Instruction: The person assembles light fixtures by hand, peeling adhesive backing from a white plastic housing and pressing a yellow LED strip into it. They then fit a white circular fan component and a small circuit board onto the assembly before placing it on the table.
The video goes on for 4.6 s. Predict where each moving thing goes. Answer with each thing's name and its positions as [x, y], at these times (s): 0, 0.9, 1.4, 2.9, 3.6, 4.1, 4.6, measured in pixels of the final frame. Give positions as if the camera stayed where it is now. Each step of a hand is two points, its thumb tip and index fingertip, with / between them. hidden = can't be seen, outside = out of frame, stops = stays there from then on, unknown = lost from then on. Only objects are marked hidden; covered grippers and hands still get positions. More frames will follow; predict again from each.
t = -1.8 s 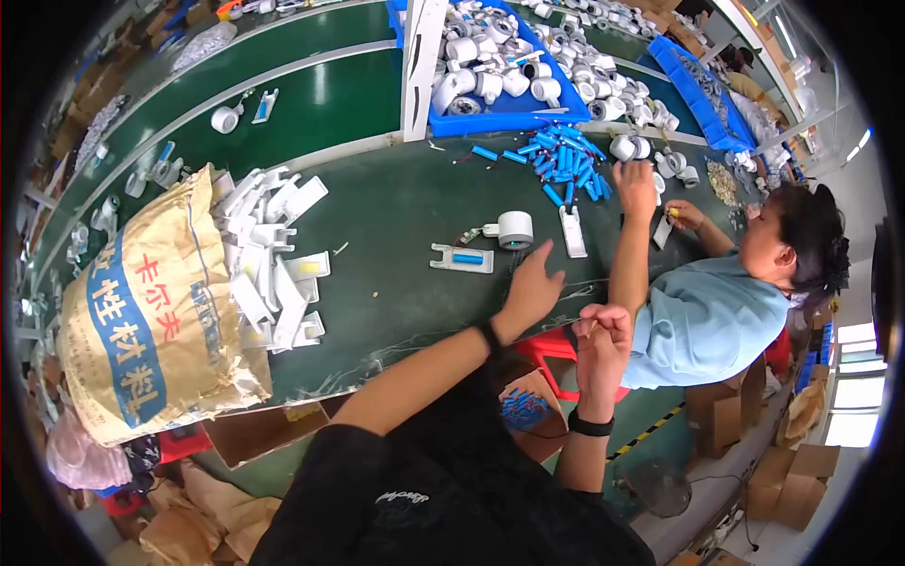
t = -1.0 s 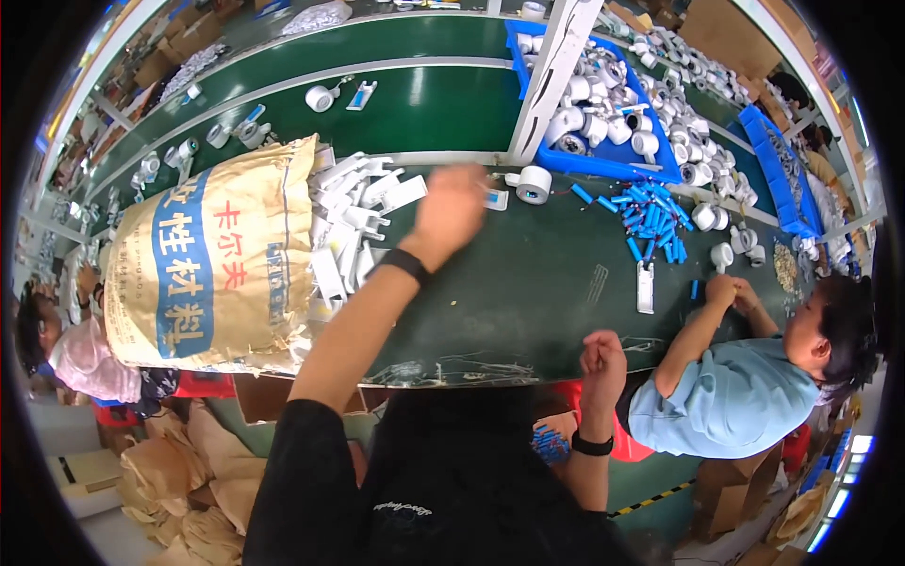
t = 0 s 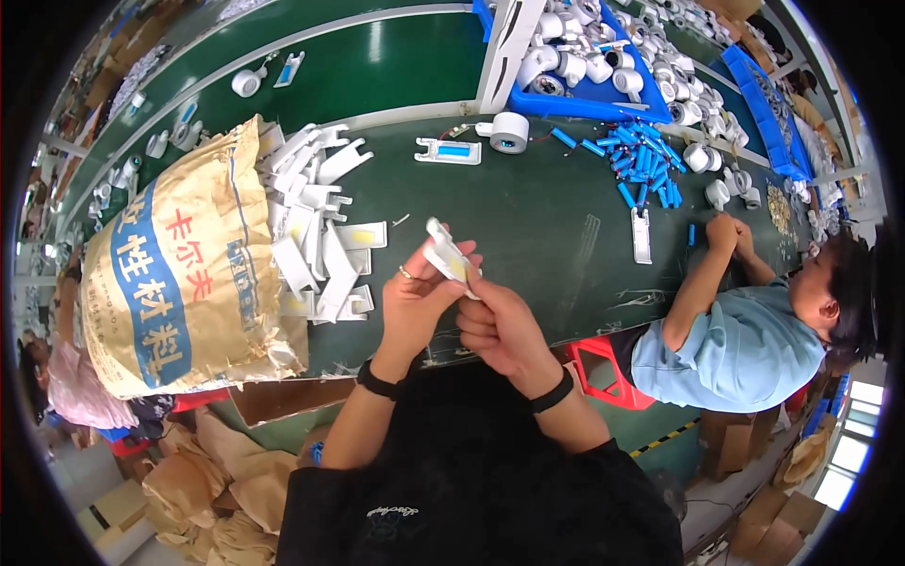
white plastic housing: [448, 259] [456, 274] [598, 243] [630, 226] hidden hidden hidden
white plastic housing: [359, 236] [359, 236] [359, 236] [428, 256] [455, 280] [507, 285] [598, 252]
left hand: [468, 290]/[446, 227] [439, 275]/[447, 241] [588, 245]/[584, 232] [421, 269]/[410, 221] [439, 287]/[439, 242] [473, 283]/[476, 244] [586, 253]/[589, 246]
right hand: [475, 273]/[461, 294] [470, 304]/[465, 297] [647, 295]/[640, 294] [479, 288]/[482, 283] [467, 302]/[461, 292] [496, 312]/[490, 301] [646, 281]/[641, 275]

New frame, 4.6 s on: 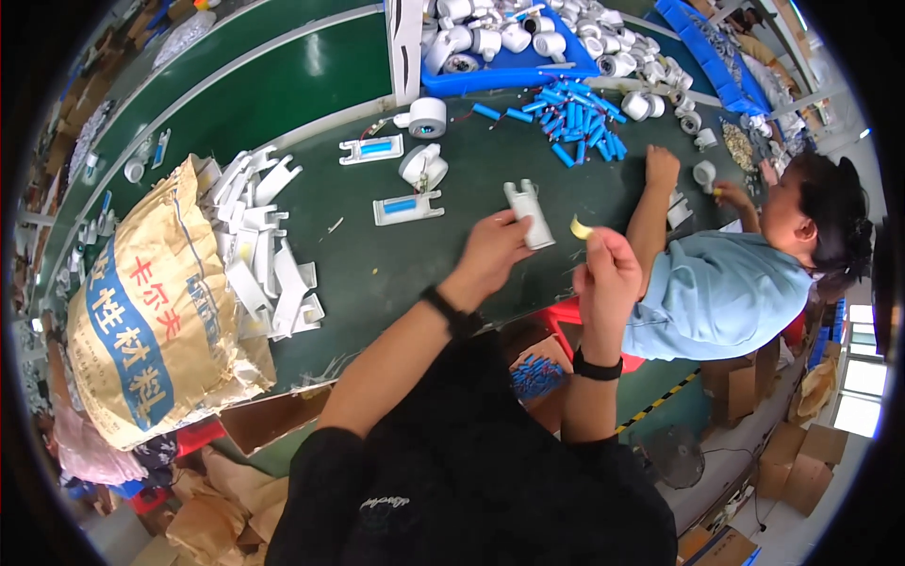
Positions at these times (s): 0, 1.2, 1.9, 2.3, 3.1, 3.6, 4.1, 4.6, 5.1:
white plastic housing: [529, 215] [596, 212] stops
white plastic housing: [277, 178] [276, 172] [348, 263] [409, 262] [575, 209] stops
white plastic housing: hidden [271, 223] [271, 223] [271, 223] [271, 223] [274, 213] [288, 257] [316, 266] [395, 265]
left hand: [530, 221]/[534, 214] [279, 200]/[274, 168] [339, 258]/[349, 227] [405, 254]/[415, 233] [299, 231]/[285, 195] [290, 227]/[286, 199] [295, 253]/[309, 220] [323, 261]/[336, 230] [393, 258]/[405, 234]
right hand: [592, 236]/[587, 232] [409, 257]/[399, 251] [379, 291]/[362, 284] [464, 229]/[466, 222] [502, 217]/[492, 250] [418, 245]/[397, 259] [362, 289]/[347, 273] [370, 296]/[351, 291] [463, 248]/[460, 241]

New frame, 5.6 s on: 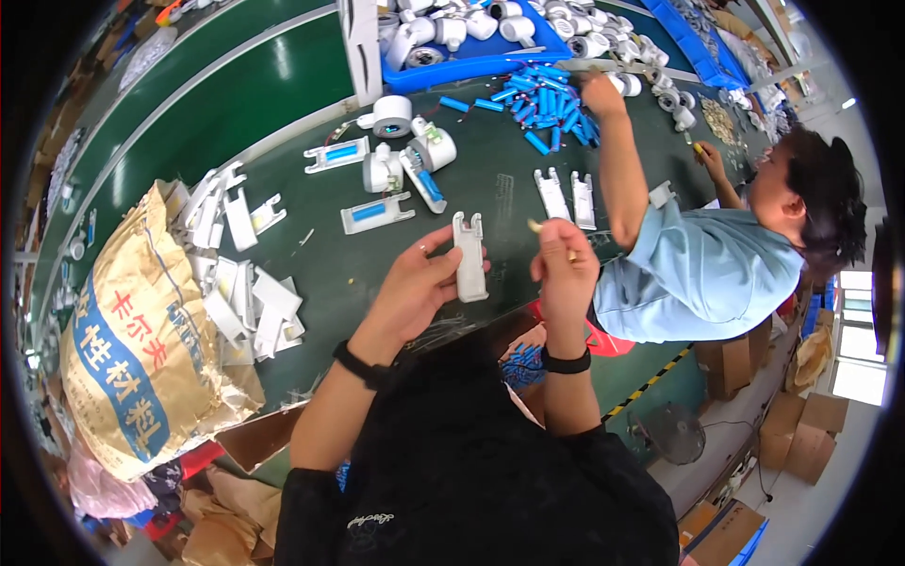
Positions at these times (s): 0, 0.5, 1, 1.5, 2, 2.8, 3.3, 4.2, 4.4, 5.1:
white plastic housing: [470, 258] [522, 203] stops
white plastic housing: [276, 293] [276, 293] [282, 297] [341, 305] [332, 306] [388, 292] [497, 209] stops
white plastic housing: hidden hidden hidden [240, 285] [240, 285] [240, 285] [240, 285] [283, 281] [298, 290] [305, 300]
left hand: [461, 246]/[467, 225] [461, 274]/[458, 239] [290, 308]/[290, 275] [304, 345]/[287, 289] [306, 306]/[320, 271] [375, 282]/[385, 261] [429, 280]/[420, 250] [256, 283]/[265, 246] [278, 295]/[283, 255] [294, 303]/[299, 265]
right hand: [543, 231]/[537, 228] [582, 249]/[562, 279] [398, 285]/[382, 295] [340, 301]/[337, 316] [359, 334]/[345, 325] [422, 270]/[420, 264] [563, 272]/[555, 282] [337, 306]/[322, 292] [334, 323]/[312, 315] [333, 327]/[317, 324]

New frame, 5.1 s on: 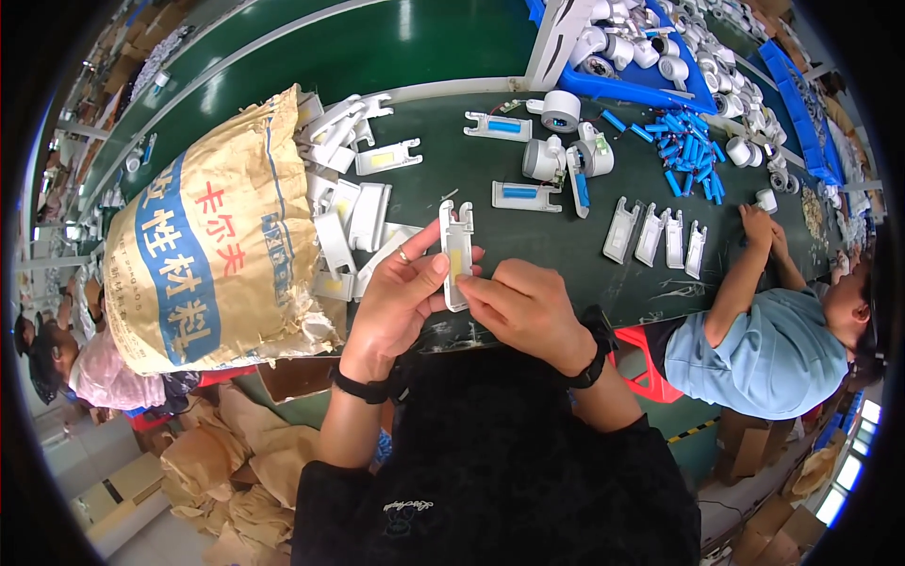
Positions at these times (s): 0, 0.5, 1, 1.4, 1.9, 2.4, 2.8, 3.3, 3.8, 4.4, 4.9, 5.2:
white plastic housing: [696, 249] [696, 249] [696, 249] [720, 245] [729, 266] hidden hidden hidden hidden hidden hidden hidden
white plastic housing: [674, 239] [674, 239] [674, 239] [708, 243] [717, 260] hidden hidden hidden hidden hidden hidden hidden
white plastic housing: [651, 235] [651, 235] [651, 235] [697, 243] [705, 260] hidden hidden hidden hidden hidden hidden hidden
white plastic housing: [621, 231] [621, 231] [621, 231] [678, 241] [690, 249] stops
white plastic housing: [457, 256] [555, 258] [618, 238] [663, 243] [676, 252] stops
white plastic housing: [382, 260] [382, 260] [382, 260] [382, 260] [396, 252] [460, 263] [456, 258] [470, 276] [612, 256] [662, 265] stops
white plastic housing: hidden hidden hidden hidden [376, 206] [376, 206] [376, 206] [376, 206] [376, 206] [382, 208] [498, 259] [489, 253]
white plastic housing: hidden hidden hidden hidden hidden [415, 230] [415, 230] [415, 230] [415, 230] [415, 230] [461, 202] [444, 191]
left hand: [443, 255]/[449, 218] [552, 258]/[551, 233] [619, 249]/[609, 213] [665, 269]/[657, 229] [397, 269]/[389, 240] [433, 278]/[427, 231] [441, 262]/[445, 218] [456, 271]/[465, 232] [604, 252]/[604, 237] [408, 230]/[407, 196] [476, 270]/[495, 239] [458, 277]/[428, 219]
right hand: [472, 292]/[464, 284] [643, 257]/[641, 249] [705, 323]/[701, 320] [709, 344]/[696, 351] [527, 259]/[509, 285] [481, 271]/[477, 271] [503, 291]/[502, 275] [489, 305]/[478, 296] [652, 278]/[647, 271] [602, 269]/[600, 301] [516, 257]/[511, 268] [513, 259]/[509, 277]

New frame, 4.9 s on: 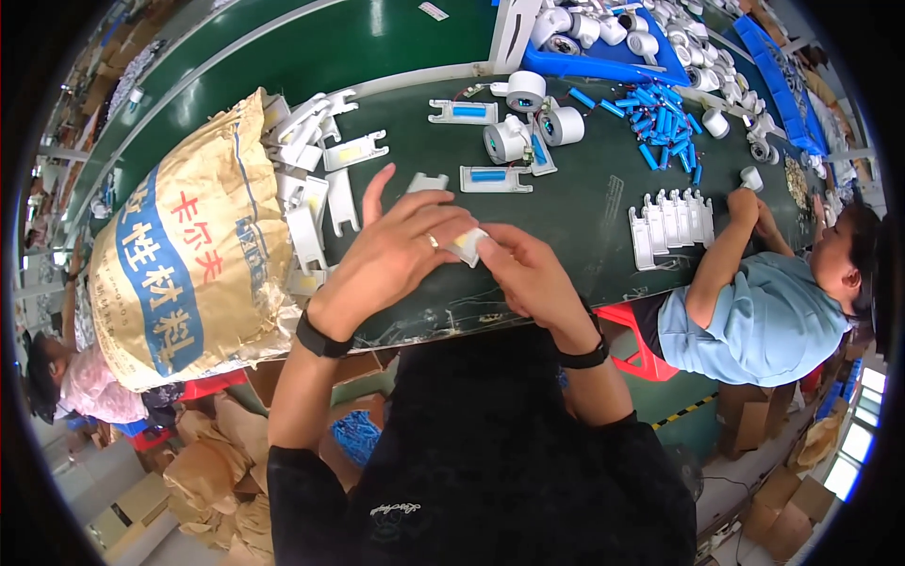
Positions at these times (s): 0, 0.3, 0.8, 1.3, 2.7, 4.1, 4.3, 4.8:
white plastic housing: [464, 242] [456, 237] [419, 256] [433, 264] [623, 236] stops
white plastic housing: [424, 188] [407, 179] [407, 179] [407, 179] [407, 179] [484, 269] [503, 263] [499, 268]
left hand: [445, 256]/[461, 222] [427, 264]/[392, 208] [403, 261]/[409, 219] [419, 268]/[425, 227] [440, 254]/[421, 214] [476, 267]/[483, 241] [491, 259]/[499, 236] [491, 269]/[489, 240]
right hand: [485, 240]/[481, 252] [482, 242]/[480, 261] [451, 293]/[437, 279] [453, 291]/[444, 281] [591, 223]/[579, 263] [532, 275]/[532, 261] [516, 299]/[511, 286] [513, 300]/[508, 292]

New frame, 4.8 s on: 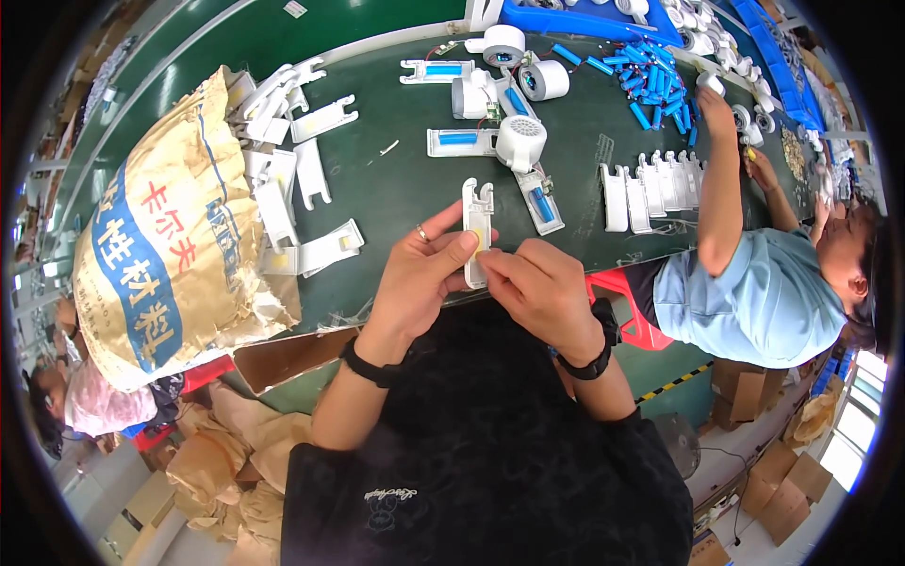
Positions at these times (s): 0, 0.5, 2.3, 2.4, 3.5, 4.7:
white plastic housing: [477, 233] [600, 216] [598, 198] stops
white plastic housing: [330, 248] [330, 248] [318, 234] [338, 237] [405, 238] [526, 215]
left hand: [469, 235]/[468, 204] [600, 228]/[589, 200] [314, 236]/[301, 193] [304, 245]/[325, 192] [390, 229]/[397, 197] [531, 203]/[528, 181]
right hand: [495, 268]/[488, 260] [688, 260]/[685, 255] [418, 264]/[407, 243] [397, 279]/[382, 259] [424, 272]/[414, 265] [615, 219]/[621, 208]

